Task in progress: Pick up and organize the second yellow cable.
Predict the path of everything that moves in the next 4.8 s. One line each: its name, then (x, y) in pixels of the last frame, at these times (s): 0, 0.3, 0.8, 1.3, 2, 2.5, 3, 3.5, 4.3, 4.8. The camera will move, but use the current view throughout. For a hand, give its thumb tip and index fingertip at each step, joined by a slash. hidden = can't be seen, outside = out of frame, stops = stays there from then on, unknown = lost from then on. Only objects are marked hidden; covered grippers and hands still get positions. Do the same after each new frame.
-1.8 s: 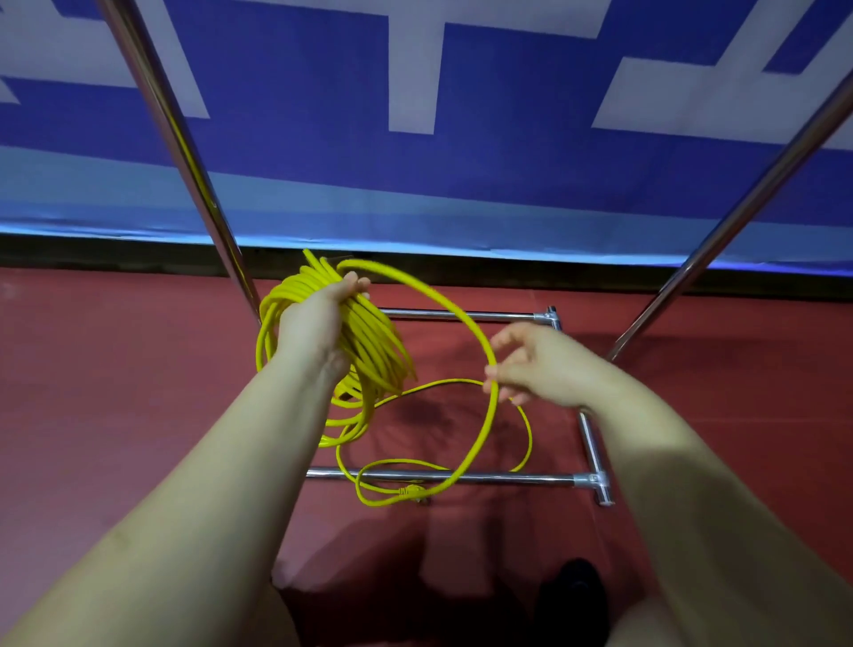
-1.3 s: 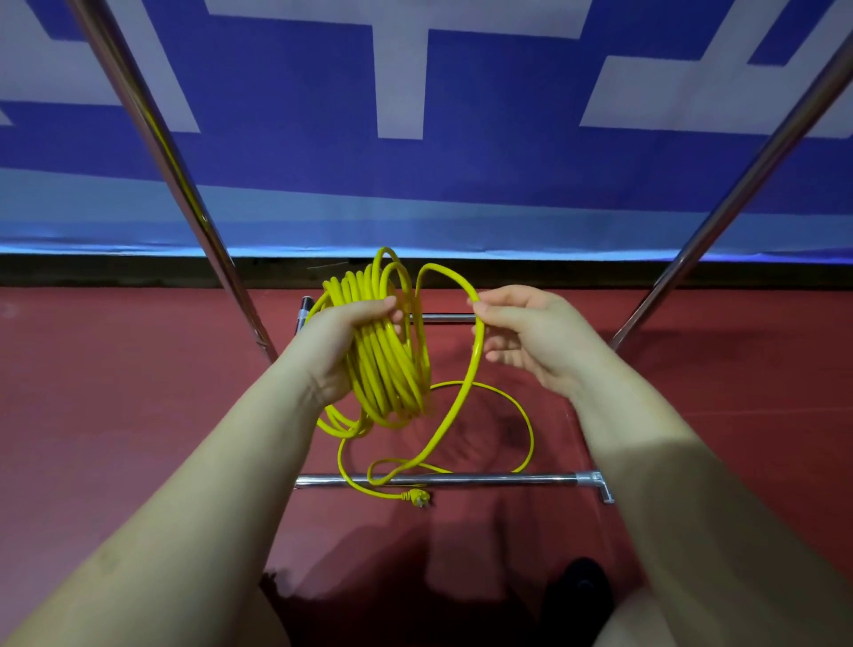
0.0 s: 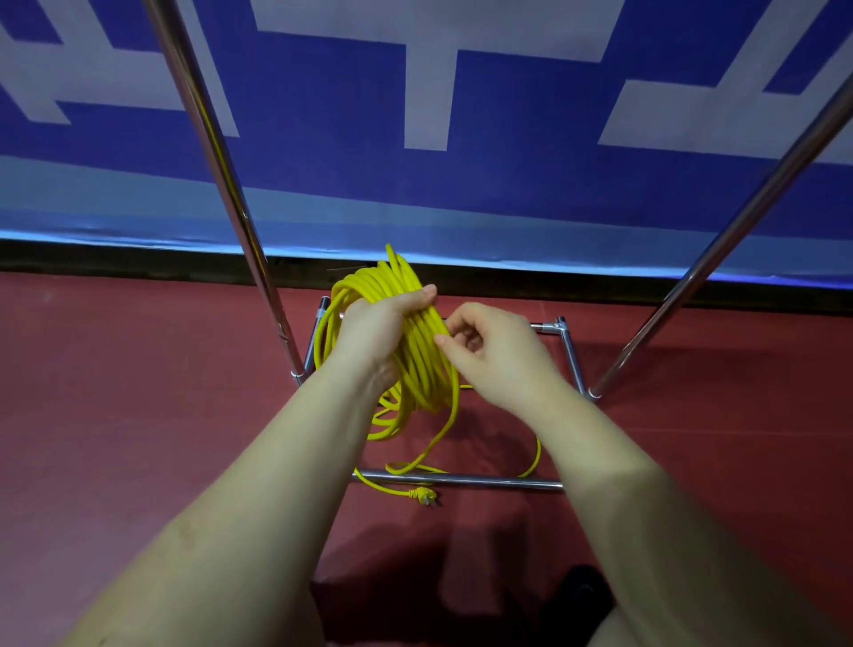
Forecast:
yellow extension cable: (396, 344) (350, 329) (372, 345) (310, 323) (366, 328) (422, 362) (371, 378) (343, 359) (399, 369) (368, 350)
left hand: (438, 295)/(422, 299) (372, 260)/(372, 265) (406, 280)/(407, 288) (358, 273)/(342, 279) (427, 331)/(409, 322) (472, 375)/(462, 354) (407, 317)/(397, 323) (380, 300)/(372, 304) (446, 328)/(441, 327) (389, 288)/(382, 297)
right hand: (435, 334)/(442, 338) (449, 335)/(467, 339) (430, 333)/(439, 341) (507, 408)/(514, 419) (541, 281)/(535, 300) (529, 286)/(518, 288) (426, 410)/(461, 410) (483, 320)/(493, 321) (439, 341)/(428, 328) (455, 416)/(453, 416)

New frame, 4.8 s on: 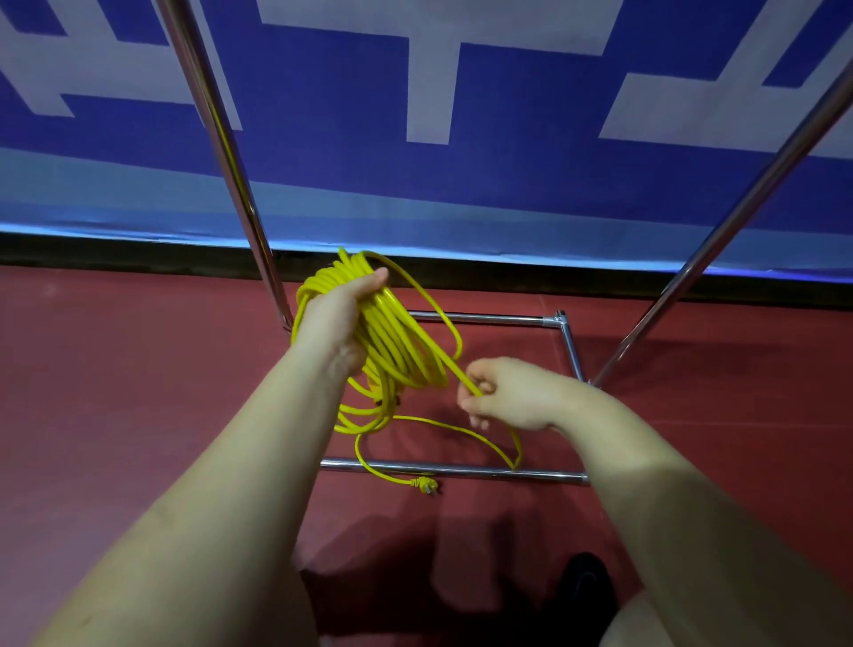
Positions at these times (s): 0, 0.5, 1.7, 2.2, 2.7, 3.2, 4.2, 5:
yellow extension cable: (373, 336) (348, 316) (395, 355) (356, 351) (395, 347) (432, 368) (338, 328) (404, 320)
left hand: (394, 276)/(386, 285) (399, 293)/(388, 295) (442, 314)/(428, 322) (383, 281)/(384, 291) (425, 313)/(430, 320) (488, 367)/(478, 346) (376, 284)/(366, 287) (461, 338)/(441, 330)
right hand: (459, 402)/(456, 401) (515, 308)/(514, 310) (425, 386)/(456, 381) (472, 369)/(459, 358) (489, 301)/(484, 293) (473, 295)/(473, 297) (516, 399)/(511, 406) (536, 300)/(536, 304)

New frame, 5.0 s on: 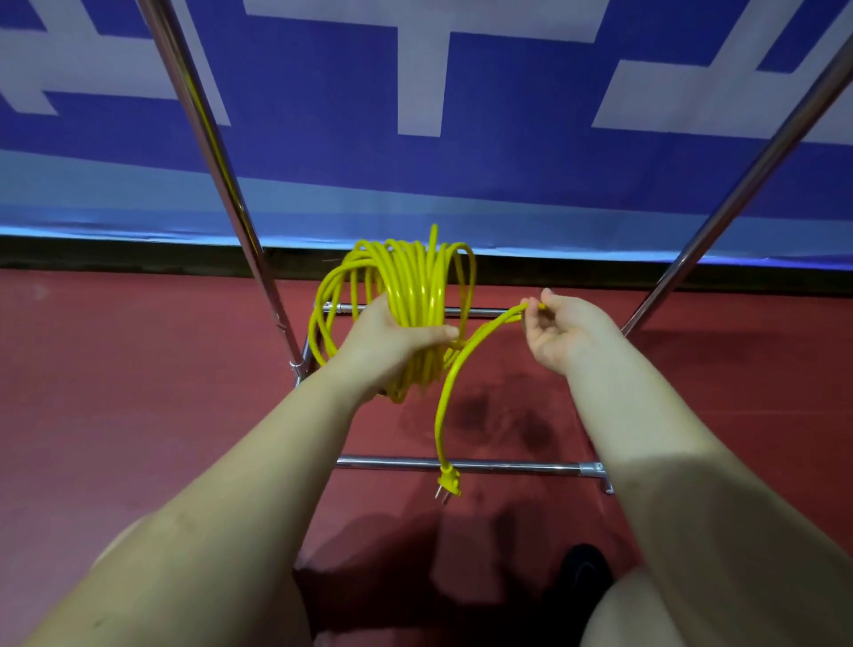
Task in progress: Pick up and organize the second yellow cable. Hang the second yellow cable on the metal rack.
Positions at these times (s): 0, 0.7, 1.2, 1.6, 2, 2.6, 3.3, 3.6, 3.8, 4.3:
yellow extension cable: (397, 315) (424, 345) (371, 341) (374, 337) (418, 361) (452, 394) (573, 429) (658, 399) (822, 323) hidden
left hand: (455, 332)/(434, 324) (471, 338)/(455, 328) (400, 284)/(390, 293) (415, 295)/(413, 299) (467, 334)/(468, 323) (481, 395)/(489, 370) (514, 367)/(536, 295) (612, 227)/(581, 170) (815, 68)/(745, 5) unknown
right hand: (531, 292)/(530, 296) (518, 263)/(515, 277) (438, 383)/(443, 367) (476, 283)/(483, 290) (451, 295)/(463, 308) (448, 253)/(421, 286) (674, 338)/(551, 214) outside/(680, 180) unknown

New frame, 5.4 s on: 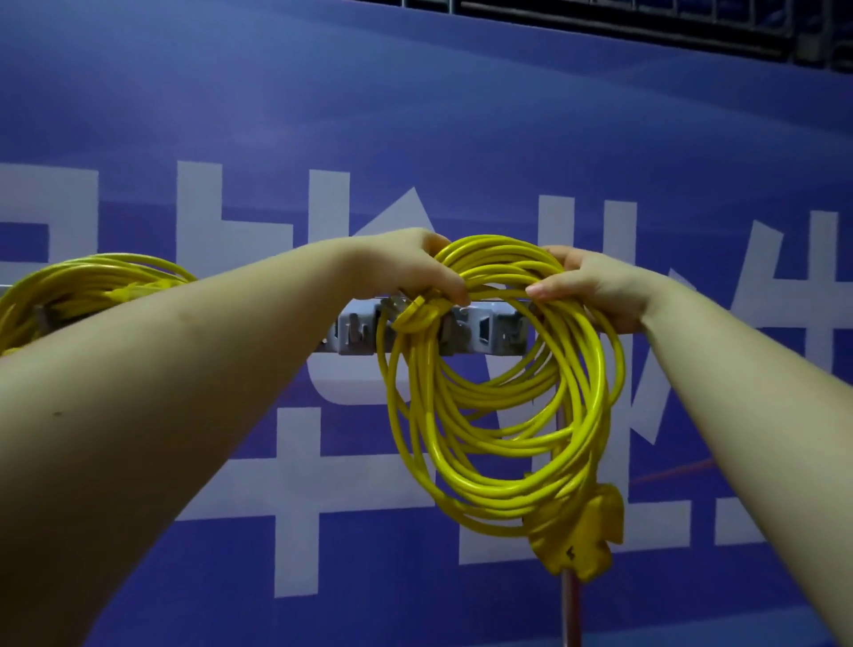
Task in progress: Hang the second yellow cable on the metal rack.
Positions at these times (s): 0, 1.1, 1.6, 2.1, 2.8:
yellow extension cable: (501, 390) (487, 392) (490, 401) (483, 401) (483, 403)
left hand: (470, 294)/(464, 280) (456, 307)/(462, 267) (448, 311)/(459, 268) (444, 330)/(457, 237) (442, 351)/(453, 251)
right hand: (525, 298)/(504, 274) (509, 311)/(497, 294) (511, 312)/(505, 276) (520, 308)/(522, 278) (543, 291)/(530, 271)

